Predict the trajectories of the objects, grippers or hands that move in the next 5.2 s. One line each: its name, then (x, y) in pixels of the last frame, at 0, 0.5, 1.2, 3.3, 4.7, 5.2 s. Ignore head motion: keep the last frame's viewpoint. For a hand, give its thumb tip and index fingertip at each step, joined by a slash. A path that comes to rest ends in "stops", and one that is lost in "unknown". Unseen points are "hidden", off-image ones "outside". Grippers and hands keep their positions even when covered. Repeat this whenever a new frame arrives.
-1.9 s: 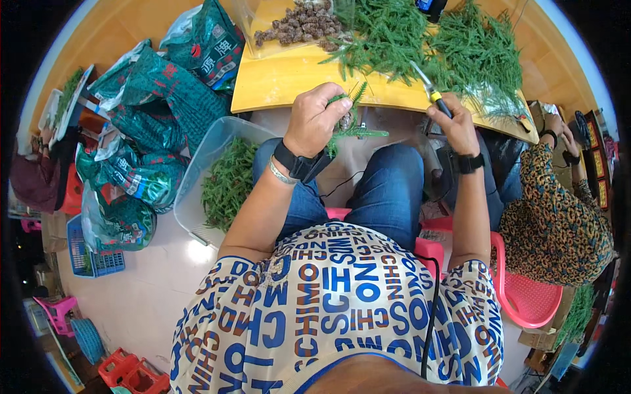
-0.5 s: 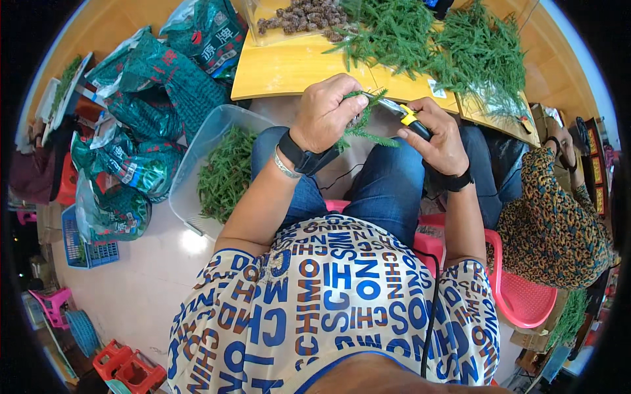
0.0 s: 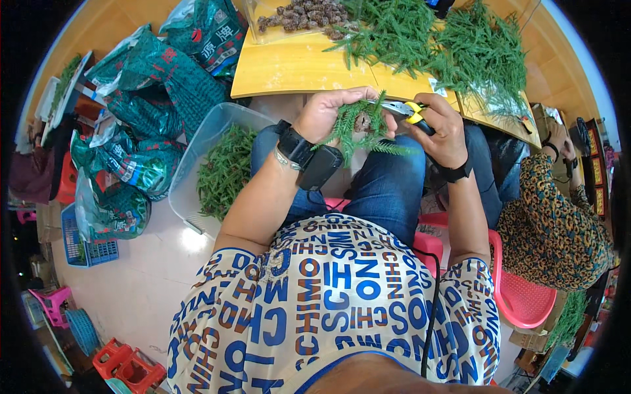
yellow and black needle-nose pliers: (411, 110) (413, 107) (404, 108) (408, 114) (410, 119) (410, 125)
green sprig wreath with pine cone: (361, 125) (357, 118) (348, 111) (357, 127) (355, 128) (356, 132)
left hand: (362, 90)/(385, 99) (363, 101)/(376, 100) (343, 84)/(356, 77) (357, 98)/(377, 101) (356, 105)/(365, 104) (363, 116)/(370, 115)
right hand: (410, 124)/(417, 114) (410, 120)/(417, 108) (402, 119)/(411, 110) (409, 125)/(411, 112) (404, 135)/(408, 120) (405, 141)/(410, 124)

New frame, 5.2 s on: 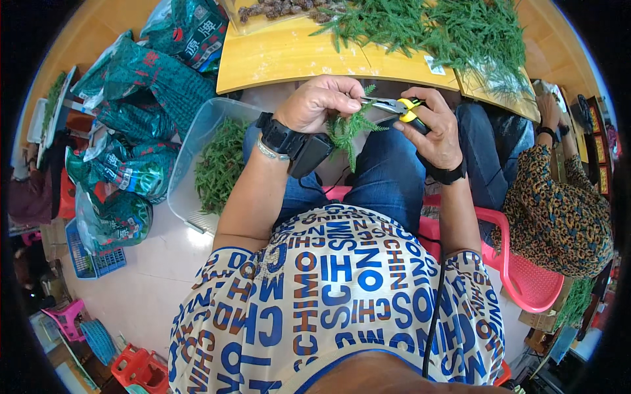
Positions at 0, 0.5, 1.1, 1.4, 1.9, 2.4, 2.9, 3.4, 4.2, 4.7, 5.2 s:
yellow and black needle-nose pliers: (406, 109) (406, 107) (392, 105) (398, 102) (404, 99) (407, 100) (408, 103) (408, 99) (402, 102) (390, 114) (395, 118)
green sprig wreath with pine cone: (349, 122) (351, 118) (352, 93) (349, 103) (351, 105) (362, 121) (367, 130) (355, 101) (352, 108) (346, 108) (345, 108)
left hand: (356, 104)/(363, 102) (357, 96)/(361, 97) (354, 87)/(348, 82) (358, 91)/(355, 88) (337, 73)/(352, 71) (355, 91)/(386, 108) (366, 104)/(399, 125) (368, 97)/(369, 84) (360, 88)/(361, 84) (352, 87)/(355, 83) (354, 88)/(366, 78)
right hand: (403, 126)/(406, 109) (399, 123)/(406, 111) (387, 126)/(391, 118) (393, 122)/(400, 111) (405, 112)/(412, 101) (405, 111)/(409, 100) (406, 113)/(410, 102) (405, 111)/(410, 99) (395, 117)/(403, 110) (389, 130)/(387, 134) (419, 125)/(394, 143)

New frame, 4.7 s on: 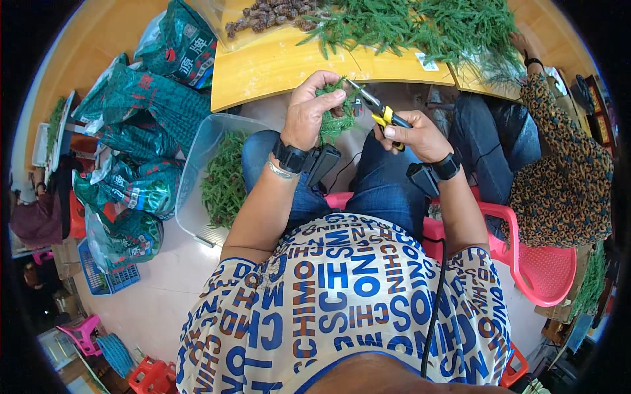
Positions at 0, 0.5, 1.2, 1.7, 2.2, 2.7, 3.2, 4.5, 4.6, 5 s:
yellow and black needle-nose pliers: (383, 114) (386, 118) (388, 98) (389, 95) (388, 98) (382, 103) (378, 106) (392, 97) (392, 98) (381, 105)
green sprig wreath with pine cone: (336, 113) (335, 113) (336, 108) (337, 110) (340, 112) (337, 112) (338, 110) (331, 109) (333, 103) (324, 90)
left hand: (340, 91)/(344, 87) (341, 93)/(353, 81) (340, 82)/(342, 75) (338, 81)/(337, 79) (332, 83)/(333, 82) (333, 82)/(331, 82) (333, 82)/(330, 83) (327, 84)/(334, 80) (333, 83)/(331, 77) (331, 89)/(321, 80)
right hand: (383, 131)/(382, 135) (411, 122)/(388, 143) (391, 120)/(390, 101) (397, 115)/(397, 97) (396, 115)/(398, 99) (388, 120)/(391, 107) (382, 125)/(385, 115) (393, 113)/(393, 100) (393, 116)/(392, 102) (383, 126)/(385, 109)

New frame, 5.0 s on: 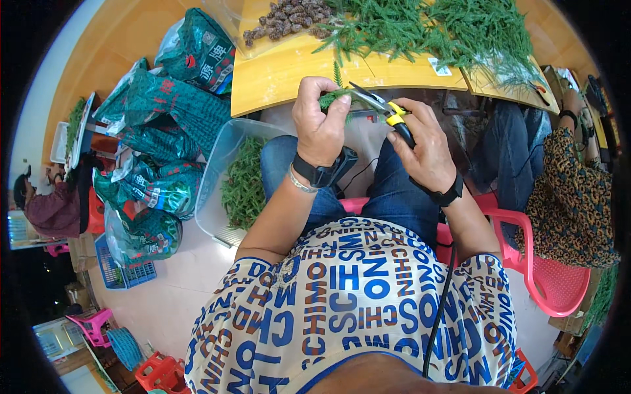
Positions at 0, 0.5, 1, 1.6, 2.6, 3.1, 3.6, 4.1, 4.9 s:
yellow and black needle-nose pliers: (393, 113) (391, 117) (391, 119) (391, 123) (395, 105) (422, 69) (422, 62) (430, 67) (430, 67)
green sprig wreath with pine cone: (337, 99) (338, 102) (339, 103) (350, 116) (329, 106) (251, 141) hidden hidden hidden
left hand: (343, 98)/(334, 90) (346, 104)/(338, 94) (349, 102)/(337, 96) (349, 102)/(342, 97) (314, 83)/(320, 78) (232, 119)/(237, 118) (228, 181)/(228, 183) (268, 84)/(274, 84) (322, 38)/(320, 38)
right hand: (396, 134)/(397, 117) (393, 136)/(396, 120) (396, 134)/(398, 122) (390, 142)/(396, 134) (394, 122)/(394, 121) (426, 75)/(429, 68) (441, 69)/(437, 61) (396, 86)/(387, 62) (375, 98)/(365, 79)

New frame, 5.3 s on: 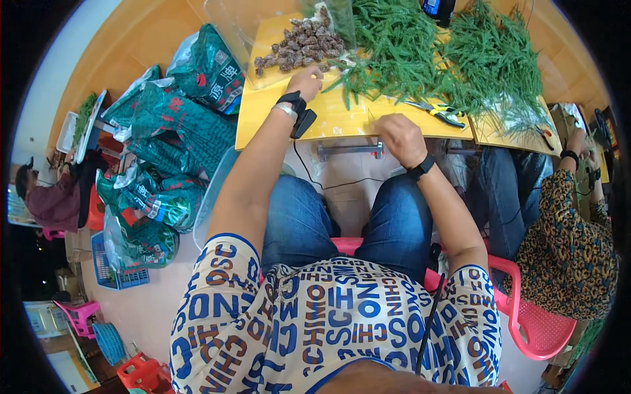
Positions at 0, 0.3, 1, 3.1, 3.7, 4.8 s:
small brown pine cone: hidden (335, 78) (338, 91) hidden (323, 61) (327, 60)
short thin wire: hidden hidden hidden hidden (450, 191) (336, 63)
left hand: (322, 81)/(317, 80) (331, 76)/(332, 68) (331, 94)/(340, 81) unknown
right hand: (381, 129)/(378, 121) (376, 71)/(375, 71) (349, 98)/(350, 95) (533, 203)/(532, 201) (469, 195)/(469, 199) (341, 64)/(341, 66)

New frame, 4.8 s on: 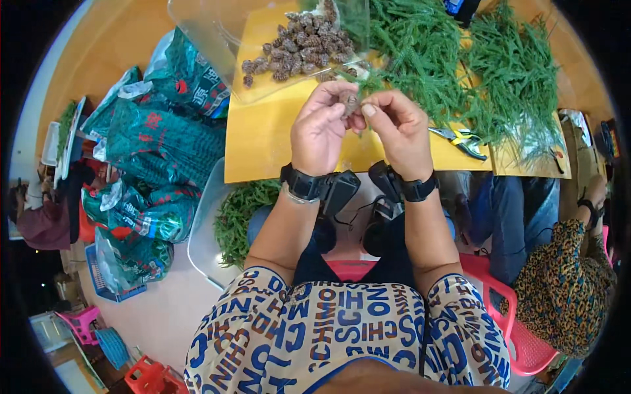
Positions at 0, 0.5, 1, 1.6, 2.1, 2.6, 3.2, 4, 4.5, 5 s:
small brown pine cone: (350, 102) (349, 105) (347, 109) (357, 112) (362, 115) (359, 117) (345, 120) (346, 124) (344, 122) (364, 121)
short thin wire: (360, 106) (360, 111) (360, 116) (361, 111) (348, 104) (344, 103) (333, 107) (340, 112) (336, 109) (353, 110)
left hand: (337, 104)/(352, 86) (345, 114)/(347, 90) (353, 116)/(347, 93) (357, 117)/(355, 97) (349, 106)/(364, 97) (349, 107)/(366, 105) (325, 104)/(348, 110) (328, 105)/(349, 121) (327, 107)/(347, 117) (354, 110)/(372, 113)
right hand: (365, 109)/(363, 109) (369, 116)/(369, 114) (368, 119)/(369, 120) (373, 119)/(372, 115) (378, 121)/(375, 114) (376, 124)/(372, 116) (363, 131)/(361, 131) (362, 129)/(362, 133) (362, 130)/(363, 135) (378, 128)/(381, 128)

